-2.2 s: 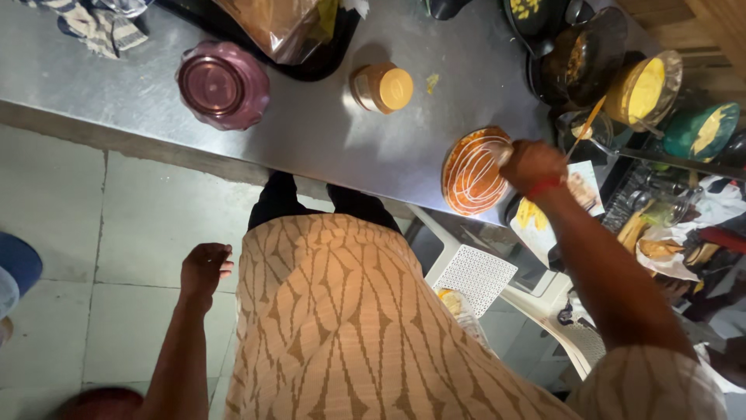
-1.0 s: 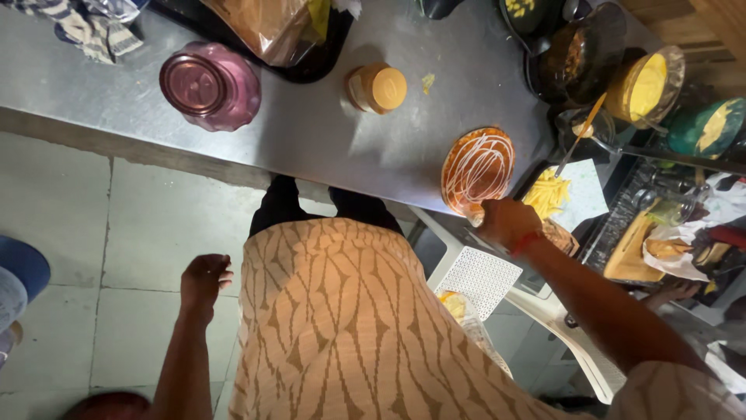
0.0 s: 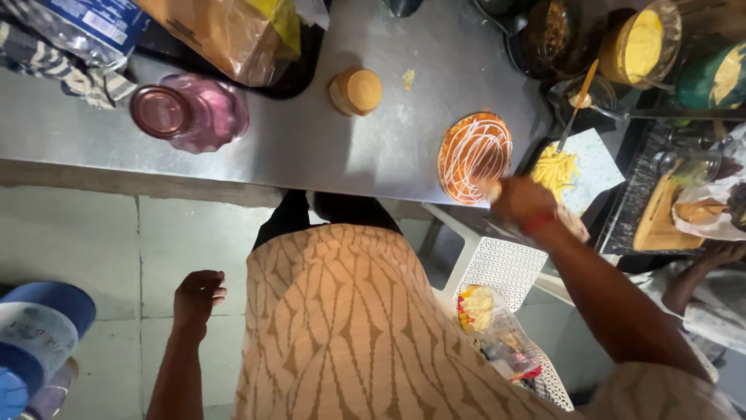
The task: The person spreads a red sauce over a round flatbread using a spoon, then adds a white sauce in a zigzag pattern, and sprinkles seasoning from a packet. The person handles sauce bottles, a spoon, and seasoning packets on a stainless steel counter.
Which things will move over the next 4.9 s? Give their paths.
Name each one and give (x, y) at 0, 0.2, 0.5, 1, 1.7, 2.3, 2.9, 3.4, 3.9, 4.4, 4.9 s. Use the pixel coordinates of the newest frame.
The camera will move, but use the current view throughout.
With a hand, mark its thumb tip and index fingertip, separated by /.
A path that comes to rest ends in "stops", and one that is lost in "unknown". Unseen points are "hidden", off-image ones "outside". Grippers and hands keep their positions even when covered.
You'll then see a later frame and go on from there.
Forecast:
small crumpled white sauce pouch: (491, 190) (503, 166) (497, 232) outside outside stops
red pouch of white cheese dressing: hidden hidden hidden outside outside hidden outside (531, 258) (553, 263) (499, 225) (485, 208)
left hand: (219, 275)/(218, 276) (211, 278)/(213, 272) (176, 272)/(176, 267) outside (25, 271)/(28, 270) outside (449, 346)/(509, 273) (539, 238)/(524, 208) (535, 255)/(510, 222) (497, 244)/(490, 180) (486, 219)/(482, 171)
right hand: (487, 193)/(502, 185) (499, 184)/(511, 174) (503, 203)/(515, 183) outside outside unknown

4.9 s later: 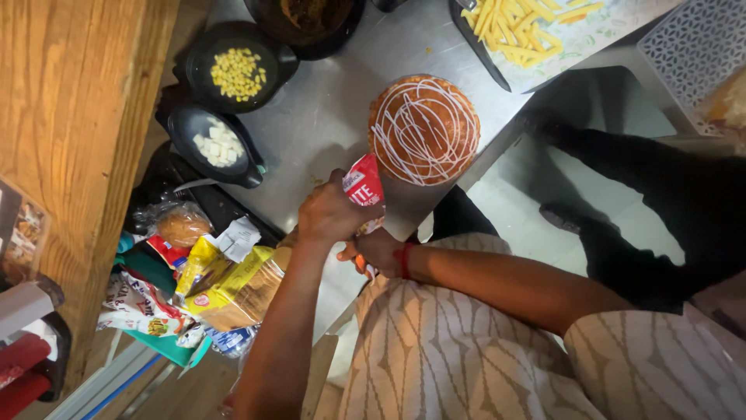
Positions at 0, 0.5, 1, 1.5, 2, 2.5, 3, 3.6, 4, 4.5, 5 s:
red pouch of white cheese dressing: (366, 210) (377, 211) (384, 207) (384, 210) (386, 215) (390, 221) (392, 228) (417, 237) (435, 240) (456, 230) (469, 205)
left hand: (381, 213)/(345, 178) (396, 204)/(361, 178) (401, 200)/(366, 186) (398, 202)/(368, 187) (389, 210)/(378, 198) (398, 218)/(388, 202) (397, 237)/(403, 215) (425, 225)/(398, 222) (445, 225)/(413, 228) (464, 233)/(455, 221) (480, 199)/(436, 188)
right hand: (336, 256)/(342, 252) (355, 257)/(348, 233) (363, 254)/(356, 234) (365, 255)/(361, 242) (370, 258)/(370, 249) (376, 262)/(377, 256) (382, 271)/(378, 268) (410, 287)/(396, 271) (430, 288)/(414, 274) (449, 280)/(442, 274) (452, 257)/(445, 250)

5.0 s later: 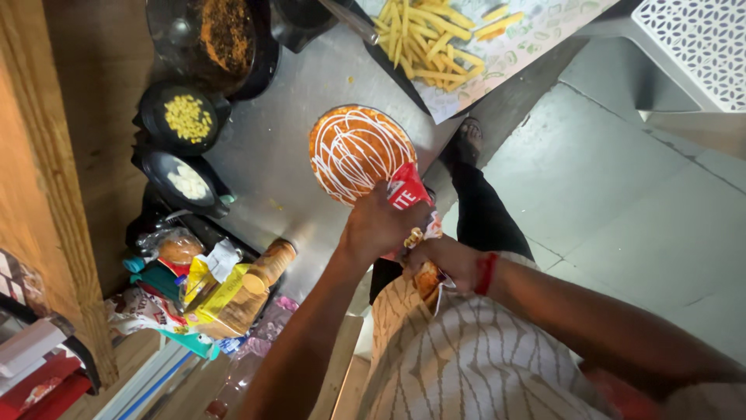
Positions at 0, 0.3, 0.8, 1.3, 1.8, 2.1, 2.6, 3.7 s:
red pouch of white cheese dressing: (413, 217) (399, 204) (372, 192) (345, 190) (334, 204) (345, 222) (397, 251) (370, 252)
left hand: (424, 209)/(388, 199) (414, 199)/(385, 181) (383, 196)/(383, 179) (357, 172)/(338, 160) (336, 201)/(337, 190) (342, 218)/(340, 210) (387, 239)/(373, 250) (375, 239)/(360, 233)
right hand: (410, 267)/(404, 261) (394, 256)/(393, 247) (375, 241)/(377, 239) (354, 235)/(355, 237) (369, 262)/(355, 254) (358, 264)/(363, 269) (419, 293)/(421, 297) (406, 290)/(409, 288)

